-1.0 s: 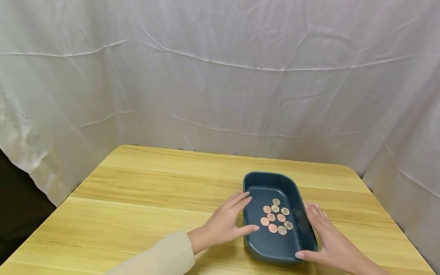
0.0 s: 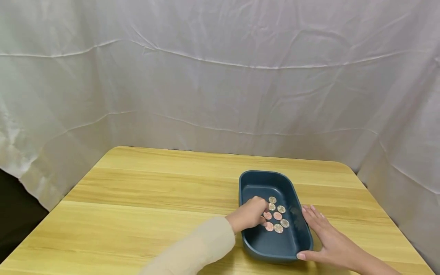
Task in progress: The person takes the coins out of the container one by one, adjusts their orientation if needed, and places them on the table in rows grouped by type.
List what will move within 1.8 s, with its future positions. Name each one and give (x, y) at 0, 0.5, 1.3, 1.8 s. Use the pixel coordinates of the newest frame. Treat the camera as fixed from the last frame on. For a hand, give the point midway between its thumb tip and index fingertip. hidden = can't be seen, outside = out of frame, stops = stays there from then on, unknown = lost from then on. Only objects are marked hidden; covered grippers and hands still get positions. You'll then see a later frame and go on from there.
copper coin: (263, 220) (263, 221) (267, 219) (258, 202)
left hand: (266, 221) (262, 219) (265, 214) (256, 200)

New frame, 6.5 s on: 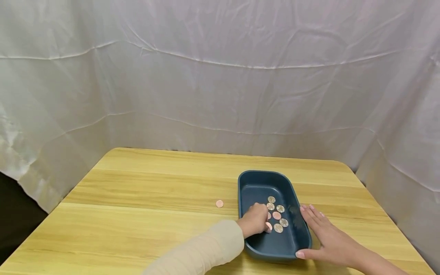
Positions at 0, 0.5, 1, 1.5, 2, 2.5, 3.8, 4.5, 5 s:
copper coin: (269, 227) (272, 227) (274, 219) (261, 209) (230, 205) (208, 204) (203, 204) stops
left hand: (268, 230) (267, 222) (272, 215) (257, 206) (229, 204) (206, 203) (201, 203) (210, 195) (236, 202)

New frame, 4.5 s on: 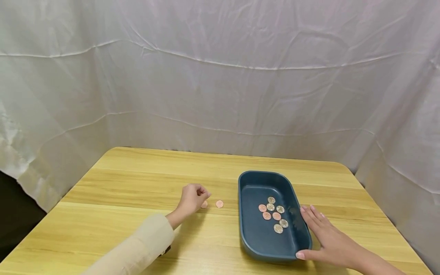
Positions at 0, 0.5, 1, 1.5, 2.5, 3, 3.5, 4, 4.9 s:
silver coin: (278, 228) (278, 228) (278, 228) (278, 228) (279, 229) (279, 230) (284, 233) (283, 232) (282, 218)
left hand: (210, 196) (237, 203) (258, 207) (276, 210) (280, 229) (280, 232) (286, 234) (283, 235) (280, 215)

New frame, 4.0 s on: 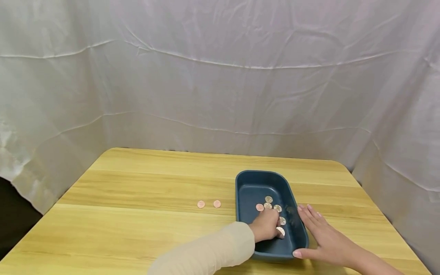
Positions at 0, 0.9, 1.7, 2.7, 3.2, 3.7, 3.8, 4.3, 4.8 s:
silver coin: (280, 231) (278, 218) (246, 209) (215, 218) (217, 221) stops
left hand: (280, 234) (277, 214) (244, 207) (213, 220) (213, 218) (213, 217) (212, 213) (231, 201) (256, 203)

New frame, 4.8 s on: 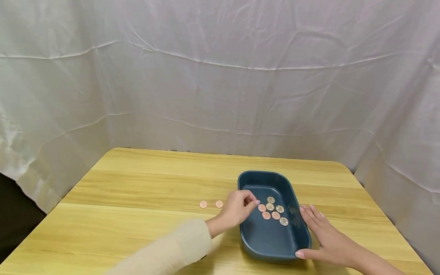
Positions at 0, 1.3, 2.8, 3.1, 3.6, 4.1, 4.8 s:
silver coin: (284, 222) (285, 222) (284, 236) (278, 235) (281, 227) (270, 218) (232, 210)
left hand: (259, 203) (284, 223) (284, 236) (276, 230) (280, 223) (267, 215) (232, 208)

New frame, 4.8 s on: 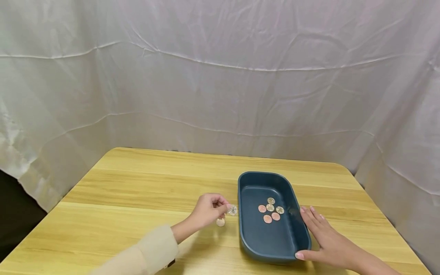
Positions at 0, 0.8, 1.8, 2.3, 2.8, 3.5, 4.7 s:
silver coin: (232, 210) (203, 218) stops
left hand: (232, 208) (202, 217) (199, 220) (209, 204) (236, 202) (267, 202) (268, 221)

